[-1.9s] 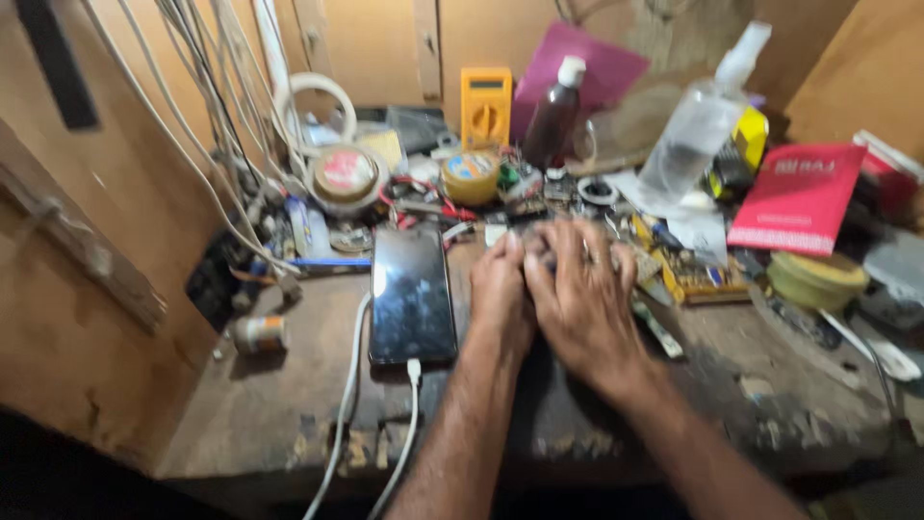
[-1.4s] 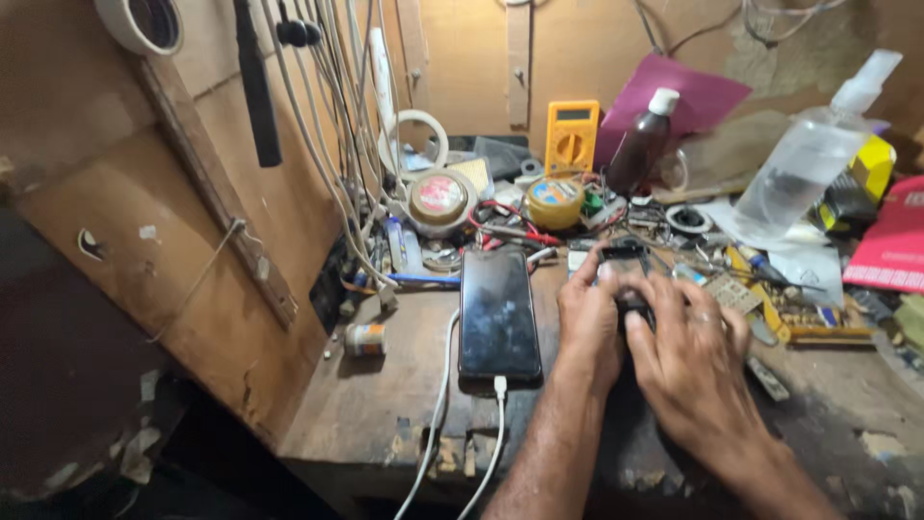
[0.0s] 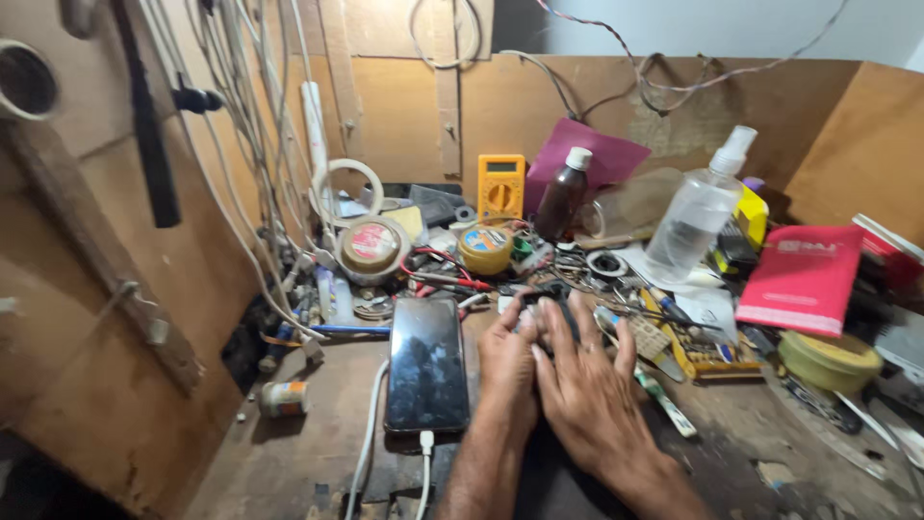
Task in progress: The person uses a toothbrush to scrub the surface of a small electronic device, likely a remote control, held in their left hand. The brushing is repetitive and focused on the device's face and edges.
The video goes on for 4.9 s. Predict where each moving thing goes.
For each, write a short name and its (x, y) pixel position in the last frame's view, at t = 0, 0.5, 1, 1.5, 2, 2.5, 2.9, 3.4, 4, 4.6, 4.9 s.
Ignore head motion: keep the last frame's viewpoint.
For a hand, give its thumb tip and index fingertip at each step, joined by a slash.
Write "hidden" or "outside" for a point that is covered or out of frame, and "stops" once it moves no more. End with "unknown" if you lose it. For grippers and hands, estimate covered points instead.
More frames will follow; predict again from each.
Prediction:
black phone front housing: (546, 311) (556, 340) (565, 318) (555, 309) (542, 307) (543, 310) (545, 315) (540, 310) (546, 333) (540, 313) (535, 304)
left hand: (537, 311)/(536, 285) (524, 307)/(521, 288) (524, 298)/(533, 292) (552, 306)/(549, 282) (539, 309)/(531, 286) (517, 308)/(526, 282) (511, 306)/(522, 281) (521, 311)/(525, 284) (511, 308)/(523, 284) stops
right hand: (539, 355)/(551, 304) (604, 341)/(619, 356) (592, 335)/(602, 342) (584, 331)/(601, 339) (546, 342)/(559, 285) (534, 356)/(555, 284) (549, 364)/(560, 291) (525, 343)/(542, 268) (622, 319)/(647, 282) (524, 360)/(523, 309) (529, 336)/(530, 293)

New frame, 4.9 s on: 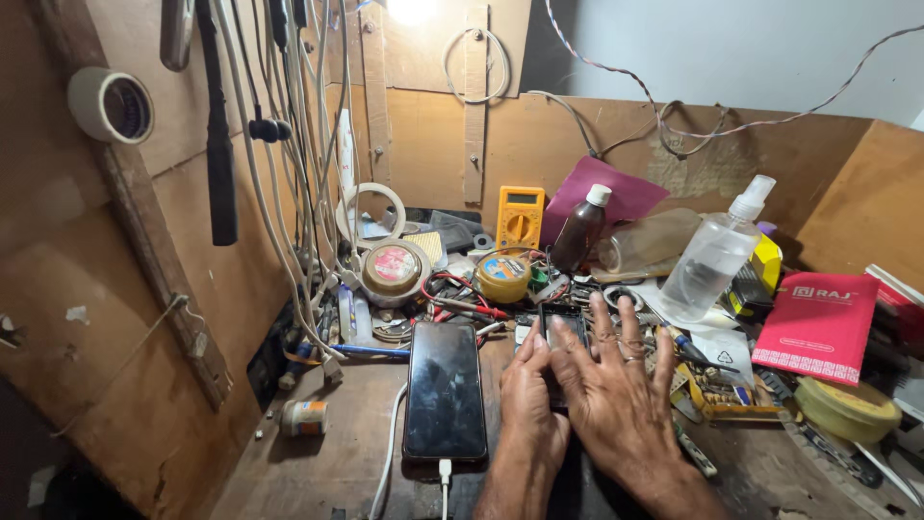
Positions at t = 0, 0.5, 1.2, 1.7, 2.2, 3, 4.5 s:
black phone front housing: (563, 335) (562, 337) (562, 358) (550, 342) (563, 356) (550, 342) (553, 346)
green and white toothbrush: (693, 449) (693, 449) (693, 449) (693, 449) (693, 449) (693, 449) (596, 371)
left hand: (542, 341)/(546, 315) (545, 339)/(549, 313) (532, 338)/(546, 326) (550, 352)/(547, 322) (548, 342)/(545, 313) (545, 346)/(567, 327) (538, 335)/(525, 303)
right hand: (561, 366)/(561, 324) (562, 385)/(579, 340) (606, 373)/(642, 304) (553, 355)/(587, 286) (593, 378)/(607, 315) (552, 367)/(568, 323) (608, 405)/(601, 366)

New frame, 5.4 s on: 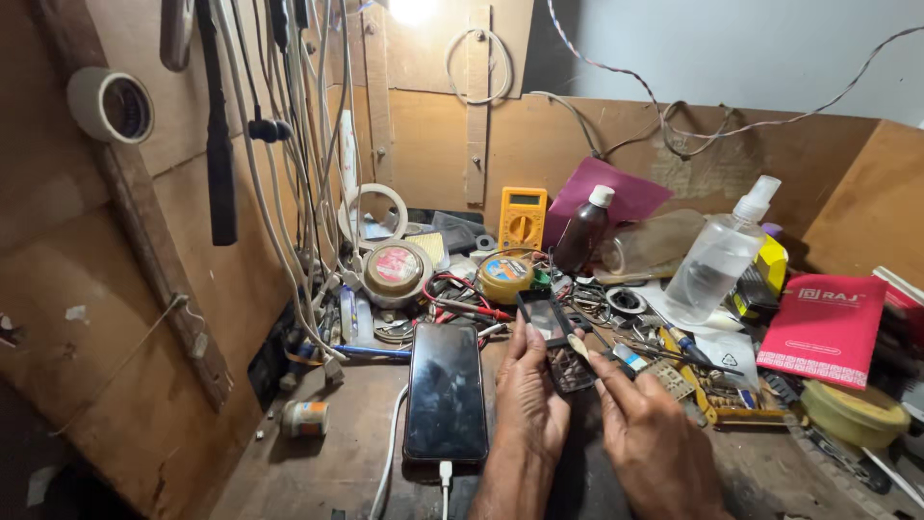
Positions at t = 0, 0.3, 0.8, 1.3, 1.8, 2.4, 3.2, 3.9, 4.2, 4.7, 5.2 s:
black phone front housing: (556, 341) (547, 339) (545, 334) (549, 326) (552, 334) (556, 332) (557, 338) (557, 344) (563, 344) (569, 351) (573, 351)
green and white toothbrush: (592, 363) (585, 369) (575, 400) (579, 384) (591, 398) (596, 398) (654, 375) (596, 374) (624, 366) (602, 378) (648, 372)
left hand: (533, 329)/(530, 301) (525, 322)/(534, 296) (523, 322)/(521, 290) (528, 322)/(517, 292) (533, 330)/(519, 298) (537, 324)/(530, 292) (541, 328)/(527, 297) (537, 330)/(528, 299) (544, 332)/(541, 303) (552, 329)/(554, 302) (549, 340)/(542, 309)
right hand: (593, 397)/(589, 356) (599, 391)/(593, 355) (589, 416)/(580, 379) (594, 413)/(582, 384) (606, 420)/(598, 383) (614, 421)/(606, 386) (655, 388)/(652, 355) (605, 397)/(599, 361) (632, 384)/(623, 348) (612, 396)/(591, 356) (641, 383)/(631, 351)

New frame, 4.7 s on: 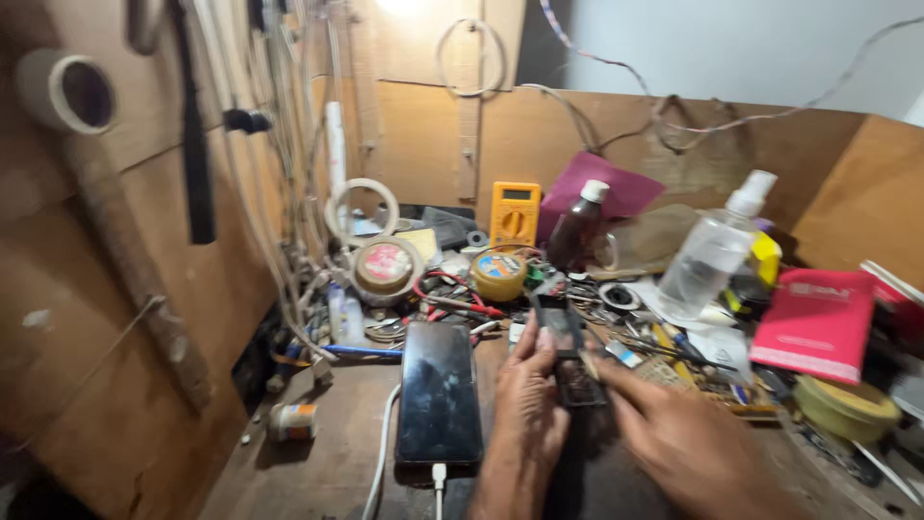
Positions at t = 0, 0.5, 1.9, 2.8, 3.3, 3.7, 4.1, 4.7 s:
green and white toothbrush: (601, 378) (647, 372) (659, 408) (661, 450) (661, 450) (656, 417) (686, 425) (613, 422)
rubber phone keypad: (658, 374) (658, 374) (658, 374) (641, 367) (632, 364) (591, 354) (610, 376) (538, 326)
left hand: (550, 329)/(552, 301) (547, 339)/(539, 308) (519, 328)/(533, 315) (567, 360)/(532, 300) (587, 349)/(570, 305) (578, 353)/(573, 334) (606, 369)/(610, 354) (514, 325)/(516, 308)
right hand: (611, 397)/(589, 356) (640, 384)/(630, 350) (652, 420)/(665, 399) (673, 360)/(683, 358) (660, 367)/(644, 371) (635, 420)/(658, 385) (675, 433)/(703, 410) (626, 428)/(632, 423)

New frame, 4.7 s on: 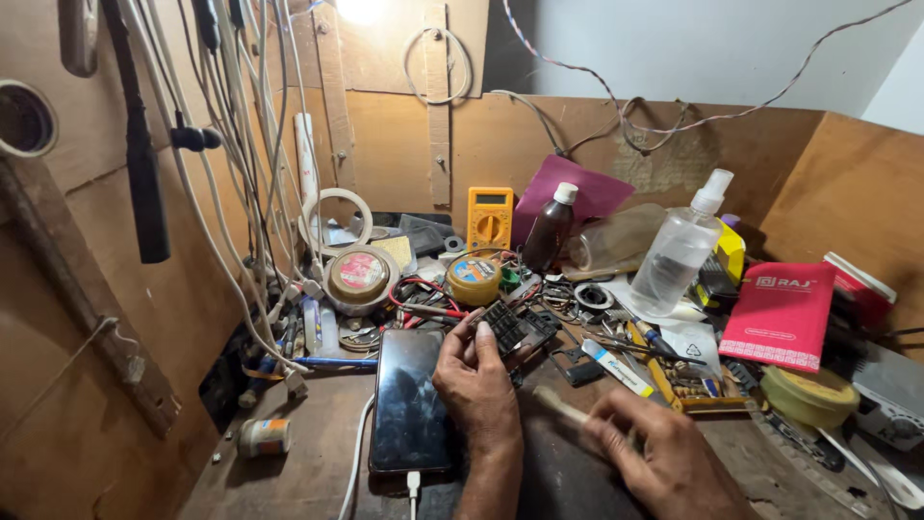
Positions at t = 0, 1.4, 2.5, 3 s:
green and white toothbrush: (580, 417) (572, 344) (595, 371) (578, 354)
rubber phone keypad: (501, 325) (493, 340) (553, 352) (557, 359)
left hand: (481, 324)/(483, 308) (468, 335)/(471, 332) (544, 353)/(545, 331) (549, 356)/(557, 333)
right hand: (594, 422)/(601, 417) (536, 377)/(592, 326) (609, 374)/(607, 390) (575, 376)/(567, 338)

